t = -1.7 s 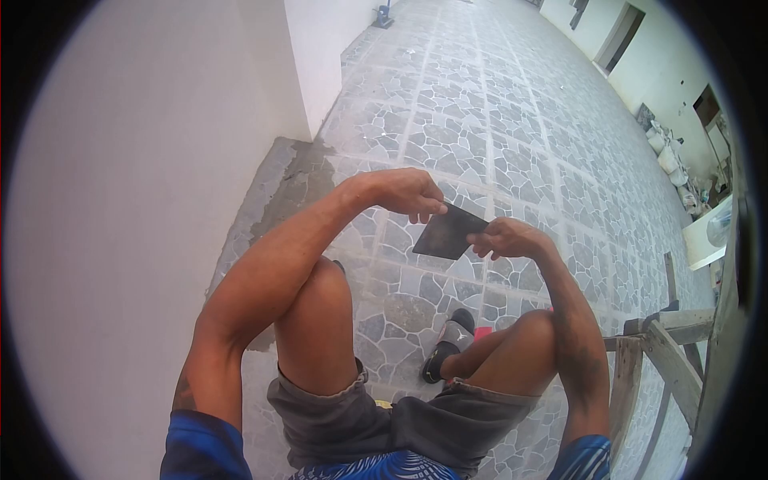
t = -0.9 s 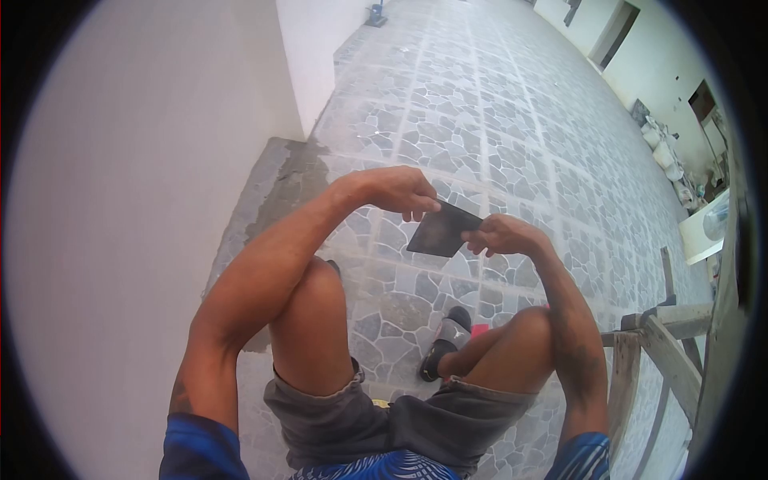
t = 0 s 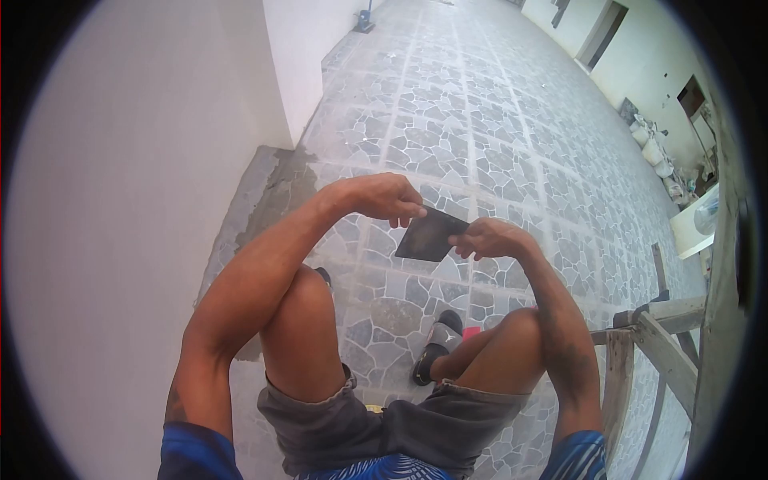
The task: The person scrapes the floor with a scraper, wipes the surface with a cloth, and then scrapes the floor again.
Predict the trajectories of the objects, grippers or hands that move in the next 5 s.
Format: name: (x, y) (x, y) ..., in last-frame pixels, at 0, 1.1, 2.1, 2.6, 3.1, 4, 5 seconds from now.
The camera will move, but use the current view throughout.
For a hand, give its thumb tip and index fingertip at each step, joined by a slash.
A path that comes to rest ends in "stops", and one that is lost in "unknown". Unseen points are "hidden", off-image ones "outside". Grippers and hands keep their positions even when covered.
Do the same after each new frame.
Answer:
black rectangular scraper: (430, 235) (430, 235) (429, 235) (430, 234) (429, 236) (435, 235) (404, 241)
left hand: (424, 212)/(412, 222) (423, 212)/(413, 221) (421, 212)/(411, 221) (422, 214)/(407, 223) (421, 212)/(406, 220) (424, 206)/(411, 218) (339, 216)/(342, 226)
right hand: (448, 240)/(461, 254) (448, 239)/(463, 253) (448, 240)/(462, 253) (448, 244)/(463, 251) (447, 240)/(459, 251) (450, 228)/(454, 240) (397, 227)/(398, 221)

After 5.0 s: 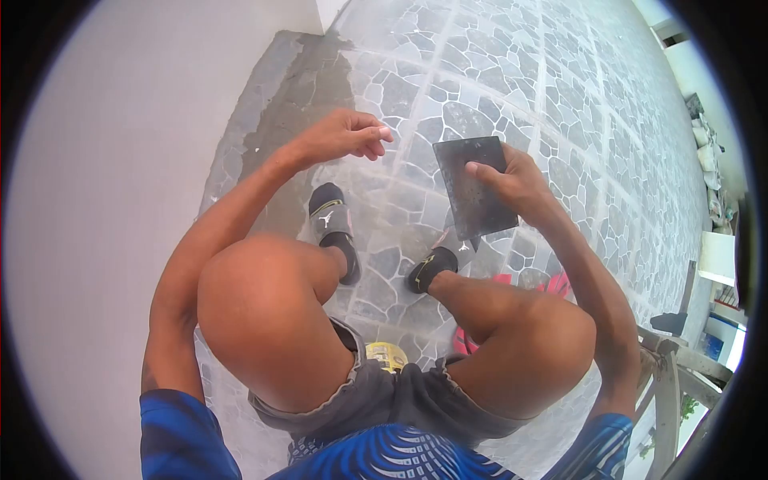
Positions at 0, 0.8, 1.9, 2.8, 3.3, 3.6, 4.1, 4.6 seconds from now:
black rectangular scraper: (475, 186) (398, 186) (379, 170) (374, 166) (383, 168) (367, 164) (360, 163) (361, 175)
left hand: (386, 134)/(387, 144) (359, 205)/(357, 206) stops
right hand: (472, 167)/(470, 153) (396, 173)/(402, 170) (379, 161)/(379, 155) (374, 156)/(379, 150) (378, 157)/(384, 151) (365, 154)/(369, 149) (359, 153)/(365, 149) (363, 166)/(368, 162)

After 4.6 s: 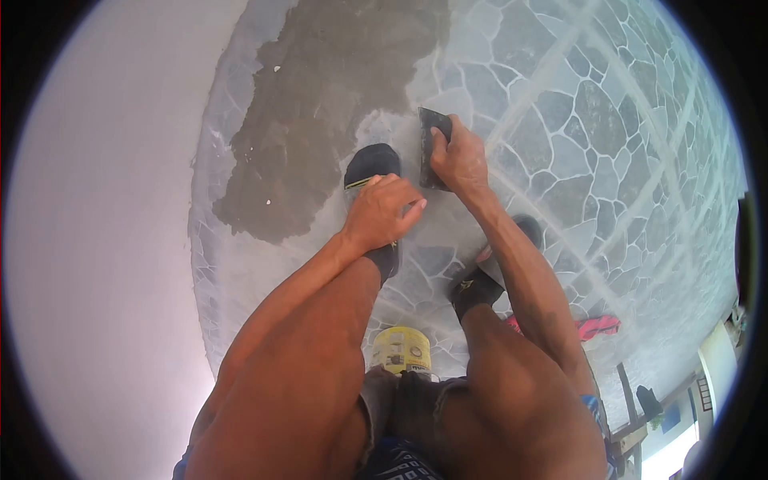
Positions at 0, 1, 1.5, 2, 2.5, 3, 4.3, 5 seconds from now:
black rectangular scraper: (436, 148) (450, 148) (448, 145) (447, 145) (455, 145) (458, 147) (458, 154) (479, 145)
right hand: (442, 136)/(450, 128) (447, 129)/(459, 119) (446, 127)/(457, 113) (446, 126)/(454, 115) (452, 125)/(460, 113) (454, 126)/(465, 117) (459, 134)/(466, 120) (474, 126)/(478, 119)

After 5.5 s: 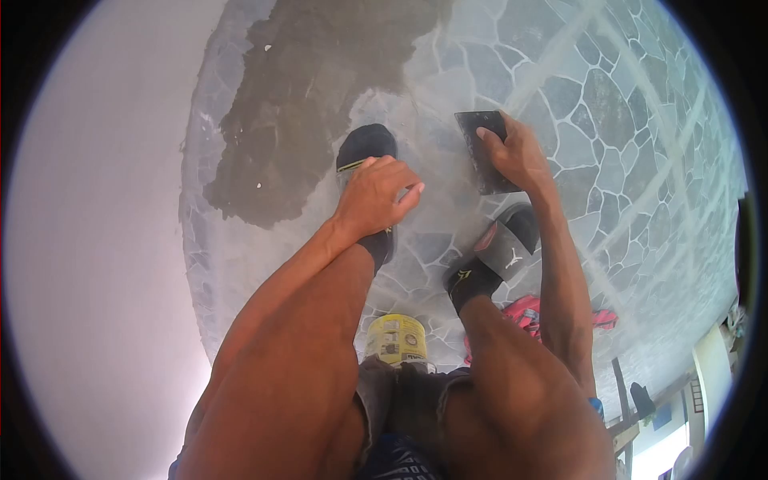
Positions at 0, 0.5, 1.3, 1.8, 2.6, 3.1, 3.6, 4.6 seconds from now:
black rectangular scraper: (487, 151) (487, 156) (567, 309) hidden hidden hidden (638, 397) (502, 236)
right hand: (480, 127)/(483, 121) (482, 133)/(487, 125) (574, 308)/(578, 302) (527, 350)/(528, 343) (543, 367)/(547, 356) (536, 368)/(539, 358) (632, 405)/(641, 392) (506, 230)/(512, 215)

